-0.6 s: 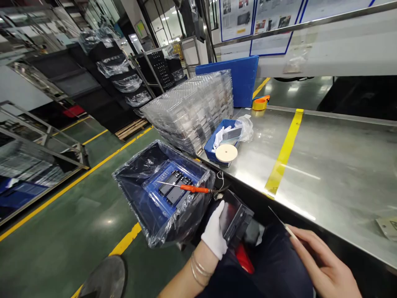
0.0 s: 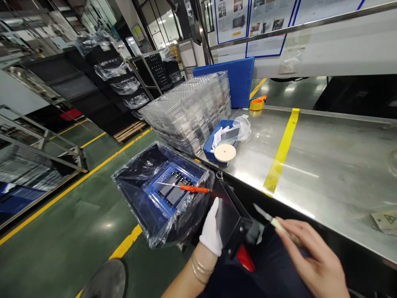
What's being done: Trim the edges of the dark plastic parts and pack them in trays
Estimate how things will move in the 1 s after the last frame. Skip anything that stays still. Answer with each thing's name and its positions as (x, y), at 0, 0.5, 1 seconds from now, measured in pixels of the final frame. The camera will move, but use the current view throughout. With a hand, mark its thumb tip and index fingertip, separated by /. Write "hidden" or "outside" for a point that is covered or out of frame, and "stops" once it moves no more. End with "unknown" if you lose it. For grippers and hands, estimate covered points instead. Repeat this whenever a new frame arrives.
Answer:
dark plastic housing part: (232, 223) (226, 216) hidden
slim trimming knife: (276, 223) (268, 276) (282, 220)
left hand: (219, 199)/(233, 201) (212, 195)/(231, 197) unknown
right hand: (283, 237)/(278, 226) (270, 271)/(264, 272) (267, 225)/(269, 225)

